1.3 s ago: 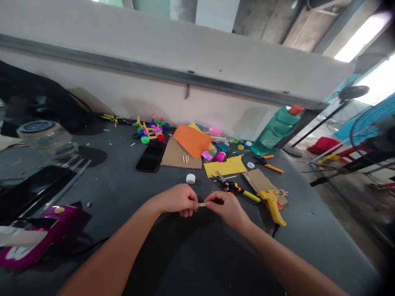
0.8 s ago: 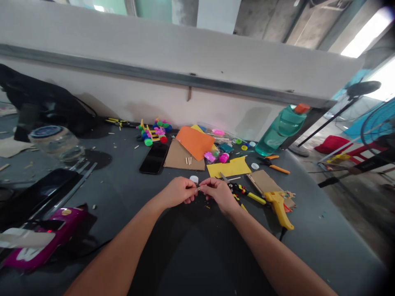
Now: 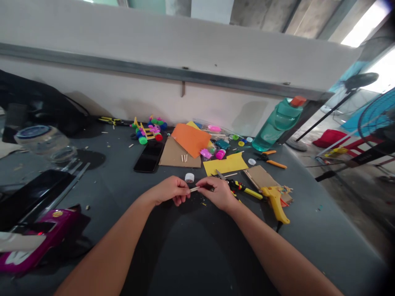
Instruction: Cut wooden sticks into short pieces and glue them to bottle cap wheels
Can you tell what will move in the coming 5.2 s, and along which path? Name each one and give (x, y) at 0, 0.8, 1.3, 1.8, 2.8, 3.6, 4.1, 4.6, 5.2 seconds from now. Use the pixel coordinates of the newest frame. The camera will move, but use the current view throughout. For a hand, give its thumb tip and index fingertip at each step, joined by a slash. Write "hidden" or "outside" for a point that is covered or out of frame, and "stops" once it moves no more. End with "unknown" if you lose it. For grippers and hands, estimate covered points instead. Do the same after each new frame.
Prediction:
short flat wooden stick: (194, 189) (194, 189) (197, 189) (201, 185) (199, 178) (198, 176) (192, 174) (198, 179) (198, 178)
long thin wooden stick: (231, 175) (231, 175) (231, 175) (230, 172) (228, 165) (201, 169) (204, 169) (211, 177) (212, 177)
yellow paper sheet: (225, 165) (225, 165) (225, 165) (225, 165) (225, 165) (225, 165) (225, 165) (216, 150) (208, 138)
left hand: (192, 193)/(189, 198) (192, 193)/(190, 199) (200, 193)/(201, 196) (202, 189)/(203, 192) (201, 181)/(202, 184) (203, 180)/(204, 182) (198, 176)/(195, 182) (202, 181)/(200, 187) (202, 180)/(199, 187)
right hand: (199, 189)/(197, 187) (199, 188)/(198, 188) (202, 187)/(200, 189) (235, 175)/(232, 176) (228, 170)/(227, 168) (204, 179)/(205, 180) (253, 152)/(253, 147) unknown

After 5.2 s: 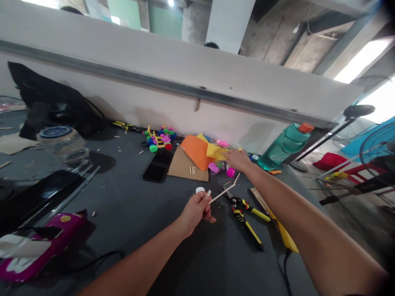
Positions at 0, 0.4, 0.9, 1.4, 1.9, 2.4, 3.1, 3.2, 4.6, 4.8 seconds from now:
short flat wooden stick: (209, 193) (210, 191) (222, 205) (223, 208) (225, 212) (224, 214) (223, 213) (224, 212) (219, 213) (219, 213)
long thin wooden stick: (222, 193) (221, 190) (231, 197) (232, 198) (234, 199) (232, 199) (235, 194) (236, 195) (221, 207) (221, 208)
yellow paper sheet: (217, 152) (227, 156) stops
left hand: (213, 195)/(209, 203) (214, 195)/(212, 202) (225, 208)/(224, 215) (227, 210)/(228, 218) (228, 216)/(226, 223) (227, 220)/(227, 227) (223, 218)/(224, 224) (225, 219)/(226, 224) (219, 213)/(222, 213) (219, 213)/(221, 214)
right hand: (226, 158)/(224, 154) (244, 175)/(238, 170) (226, 202)/(223, 202) (225, 207)/(223, 207) (228, 206)/(226, 207) (226, 209)/(223, 209) (225, 208)/(225, 212) (225, 207)/(225, 212) (217, 214)/(212, 216) (216, 215)/(213, 218)

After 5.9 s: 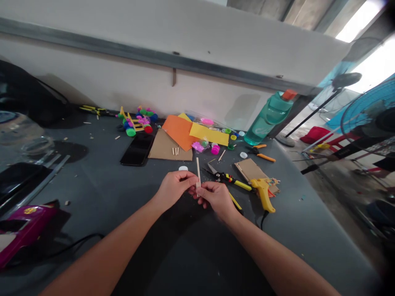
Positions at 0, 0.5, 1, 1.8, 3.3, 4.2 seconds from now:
short flat wooden stick: (197, 185) (199, 181) (189, 182) hidden hidden (197, 177)
long thin wooden stick: (199, 173) (201, 170) (187, 166) (191, 166) (205, 187) (204, 183)
left hand: (197, 179)/(198, 182) (206, 183)/(210, 179) (194, 174)/(199, 175) (199, 177)/(203, 180) (204, 191)/(211, 188) (198, 179)/(201, 181)
right hand: (196, 189)/(195, 193) (199, 187)/(197, 192) (198, 188)/(192, 188) (195, 185)/(192, 192) (203, 191)/(201, 188) (205, 186)/(204, 175)

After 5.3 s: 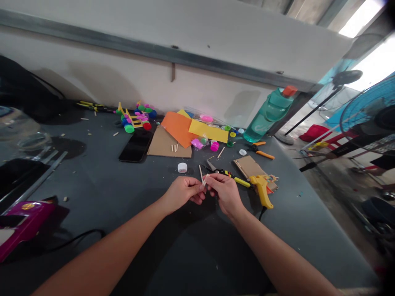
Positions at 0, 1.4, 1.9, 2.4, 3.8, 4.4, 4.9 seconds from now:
short flat wooden stick: (204, 183) (204, 179) (195, 167) (186, 158) (180, 168) (181, 169) (183, 170)
yellow and black snips: (225, 174) (225, 174) (225, 174) (222, 177) (211, 187) stops
left hand: (207, 186)/(206, 193) (203, 177)/(202, 190) (191, 168)/(188, 181) (179, 159)/(176, 174) (177, 165)/(168, 177) (179, 166)/(170, 178) (181, 167)/(171, 179)
right hand: (206, 177)/(204, 178) (209, 176)/(207, 177) (208, 180)/(209, 175) (221, 190)/(229, 171) (217, 213)/(211, 189) (215, 215)/(212, 199) (213, 212)/(210, 195)

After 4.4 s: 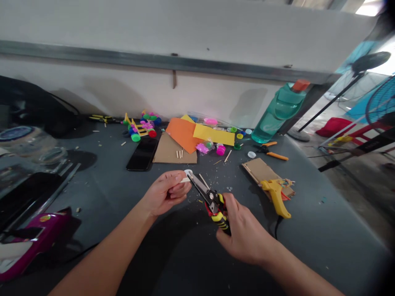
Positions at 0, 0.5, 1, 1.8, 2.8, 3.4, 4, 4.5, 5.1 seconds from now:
short flat wooden stick: (185, 179) (187, 180) (189, 184) (191, 188) (193, 190) (194, 189) (194, 186) (192, 188) (191, 189)
yellow and black snips: (215, 206) (216, 204) (217, 204) (219, 206) (220, 206) (221, 206) (233, 200) (219, 206) (219, 209)
left hand: (182, 176)/(174, 189) (185, 177)/(175, 189) (187, 180)/(177, 193) (191, 186)/(185, 196) (192, 188)/(185, 197) (193, 187)/(186, 198) (191, 184)/(184, 195) (190, 185)/(183, 197) (190, 188)/(194, 191)
right hand: (224, 227)/(219, 209) (222, 223)/(218, 205) (223, 225)/(218, 203) (220, 227)/(218, 205) (222, 226)/(219, 206) (223, 226)/(223, 209) (225, 217)/(226, 203) (220, 227)/(219, 208) (219, 230)/(220, 213)

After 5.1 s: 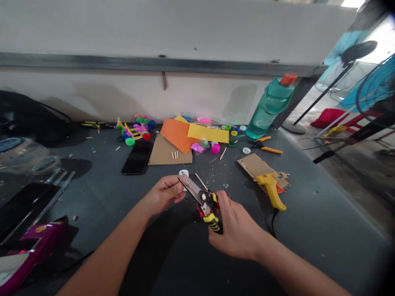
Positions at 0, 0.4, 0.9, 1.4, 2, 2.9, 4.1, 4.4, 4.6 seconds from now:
short flat wooden stick: (185, 189) (186, 189) (185, 189) (184, 190) (185, 189) (177, 192) (200, 180) (207, 183) (215, 191)
yellow and black snips: (208, 206) (210, 203) (209, 206) (208, 207) (214, 203) (208, 213) (224, 183) (227, 180) (227, 180)
left hand: (183, 188)/(188, 191) (184, 187)/(182, 196) (183, 187)/(183, 194) (182, 188)/(184, 194) (181, 185)/(174, 197) (178, 187)/(167, 199) (194, 182)/(193, 194) (200, 187)/(201, 198) (209, 195)/(208, 206)
right hand: (215, 227)/(215, 210) (216, 223)/(216, 208) (215, 227)/(214, 210) (216, 229)/(215, 211) (217, 224)/(216, 207) (218, 231)/(213, 213) (223, 194)/(229, 177) (217, 191)/(213, 183) (215, 194)/(209, 191)

